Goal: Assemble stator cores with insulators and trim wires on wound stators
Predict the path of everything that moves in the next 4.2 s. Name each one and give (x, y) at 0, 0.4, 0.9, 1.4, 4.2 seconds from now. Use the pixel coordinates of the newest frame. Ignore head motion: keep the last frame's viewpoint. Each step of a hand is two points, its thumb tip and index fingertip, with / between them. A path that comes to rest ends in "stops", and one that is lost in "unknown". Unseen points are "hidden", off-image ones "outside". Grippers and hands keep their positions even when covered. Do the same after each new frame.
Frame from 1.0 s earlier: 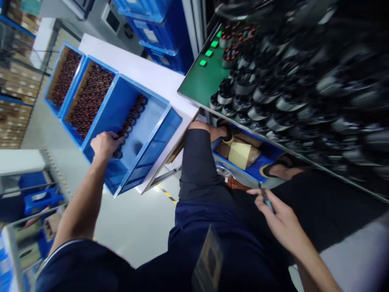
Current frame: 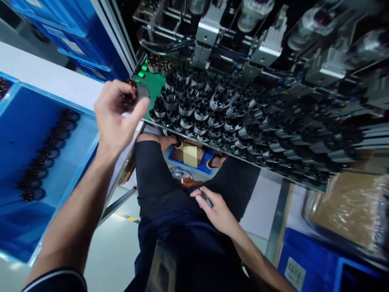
wire cutters with teal handles: (206, 198) (231, 192) (231, 180) (214, 181) hidden
copper-wound stator: (136, 93) (177, 183) (176, 171) (181, 172) (28, 188)
left hand: (150, 101)/(135, 102) (195, 197)/(183, 184) (186, 187)/(180, 179) (181, 180)/(178, 180) (56, 172)/(29, 181)
right hand: (196, 194)/(190, 195) (189, 192)/(182, 179) (209, 207)/(212, 205) (201, 190)/(194, 186) unknown

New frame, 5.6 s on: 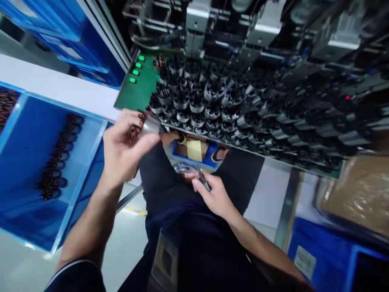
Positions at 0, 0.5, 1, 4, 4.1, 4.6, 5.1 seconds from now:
wire cutters with teal handles: (204, 181) (240, 199) (248, 201) hidden (209, 182) (201, 182) (198, 187)
copper-wound stator: (146, 126) (188, 182) (191, 180) (29, 168) (41, 179) (47, 167) hidden
left hand: (158, 133)/(147, 134) (205, 199)/(192, 186) (205, 191)/(198, 182) (55, 163)/(30, 170) (62, 162)/(46, 172) (65, 160)/(54, 164) (150, 75)/(152, 60)
right hand: (192, 180)/(185, 178) (197, 200)/(198, 189) (208, 190)/(204, 186) unknown

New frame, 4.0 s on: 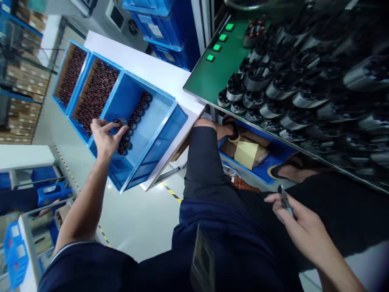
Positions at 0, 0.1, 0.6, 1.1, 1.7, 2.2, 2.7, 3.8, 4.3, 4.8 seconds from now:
wire cutters with teal handles: hidden (274, 200) (262, 196) (263, 202) (323, 207) outside (361, 214) (276, 220) (306, 199) hidden
copper-wound stator: (117, 128) (121, 138) (125, 130) hidden hidden hidden hidden hidden hidden hidden
copper-wound stator: (255, 34) (255, 34) (255, 34) (247, 27) (242, 54) (253, 190) (247, 167) hidden (220, 156) (128, 133)
left hand: (131, 129)/(117, 130) (134, 130)/(124, 134) (136, 128)/(129, 129) (238, 45)/(247, 22) (256, 66)/(228, 70) (286, 231)/(259, 203) (257, 194)/(257, 181) unknown

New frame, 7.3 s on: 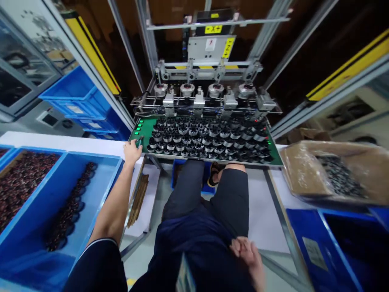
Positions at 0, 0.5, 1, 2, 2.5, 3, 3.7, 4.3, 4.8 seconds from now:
wire cutters with teal handles: (139, 143) (151, 137) hidden hidden hidden hidden hidden hidden hidden
steel stator core: hidden hidden hidden outside (272, 191) (239, 190) (268, 180) (262, 180) (260, 191)
steel stator core: hidden hidden hidden hidden (260, 196) (233, 201) (267, 190) (260, 188) (253, 197)
black pronged insulator: hidden hidden hidden hidden hidden outside (277, 184) (270, 184) (266, 197)
black pronged insulator: hidden hidden hidden hidden hidden hidden (288, 194) (278, 193) (280, 204)
black pronged insulator: hidden hidden hidden hidden hidden hidden (282, 200) (276, 199) (276, 215)
right hand: (251, 242)/(227, 243) (315, 256)/(290, 262) outside outside outside outside (268, 193)/(286, 185) (266, 196)/(277, 184) (269, 215)/(275, 199)

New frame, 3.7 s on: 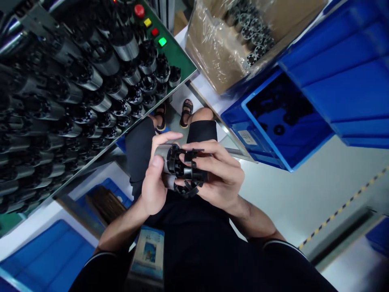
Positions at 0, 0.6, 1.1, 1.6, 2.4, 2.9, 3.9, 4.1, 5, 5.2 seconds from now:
steel stator core: (165, 157) (160, 162) (170, 172) (161, 160) (158, 161) (164, 160) (155, 157) (151, 156) stops
steel stator core: (170, 180) (161, 182) (167, 192) (164, 186) (164, 183) (169, 181) (165, 175) (163, 172) stops
black pronged insulator: (176, 159) (169, 164) (181, 173) (168, 159) (165, 159) (171, 159) (165, 157) (159, 156) stops
black pronged insulator: (193, 165) (183, 173) (196, 173) (183, 159) (180, 161) (188, 151) (198, 157) (182, 170) (171, 175) (173, 175)
black pronged insulator: (188, 188) (182, 190) (197, 197) (181, 182) (181, 182) (190, 172) (210, 181) (197, 192) (188, 194) (190, 194)
left hand: (156, 152)/(179, 138) (151, 162)/(176, 150) (173, 178)/(184, 165) (150, 160)/(169, 142) (146, 152)/(167, 148) (159, 146)/(176, 150) (159, 152)/(170, 150) (153, 147)/(166, 150) (149, 151)/(166, 149) (158, 150)/(171, 149)
right hand: (176, 175)/(180, 163) (178, 178)/(169, 172) (194, 189)/(185, 182) (170, 168)/(166, 155) (170, 173)/(167, 165) (170, 168)/(173, 164) (197, 169)/(181, 162) (177, 187)/(183, 178) (171, 189)/(170, 166) (174, 192)/(172, 165)

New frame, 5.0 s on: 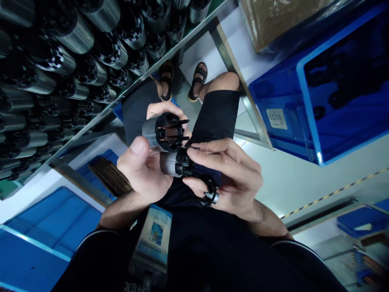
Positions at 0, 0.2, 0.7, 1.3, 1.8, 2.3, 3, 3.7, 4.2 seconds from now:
steel stator core: (155, 133) (159, 132) (163, 132) (186, 142) (162, 128) (171, 131) (223, 146) (192, 153) (192, 150)
steel stator core: (171, 162) (174, 163) (185, 159) (188, 165) (165, 145) (174, 153) (231, 178) (200, 185) (208, 180)
black pronged insulator: (170, 131) (175, 132) (169, 121) hidden hidden hidden hidden (175, 153) (178, 146)
black pronged insulator: (184, 161) (187, 162) (193, 147) hidden hidden hidden hidden hidden hidden
black pronged insulator: (209, 192) (212, 192) (209, 173) (254, 159) hidden hidden hidden hidden hidden
black insulator rings: hidden hidden hidden hidden hidden (310, 100) (342, 149) (249, 181) (262, 173)
left hand: (156, 122)/(180, 122) (173, 121)/(188, 123) (152, 117)/(170, 116) (186, 126)/(192, 137) (162, 122)/(172, 125) (168, 114)/(181, 127) (220, 140)/(223, 138) (189, 157)/(210, 137) (205, 153)/(212, 137)
right hand: (182, 180)/(185, 150) (185, 182)/(190, 149) (182, 173)/(196, 144) (252, 143)/(240, 135) outside (296, 98)/(298, 95) (289, 136)/(319, 135) (212, 188)/(227, 173) (227, 173)/(232, 160)

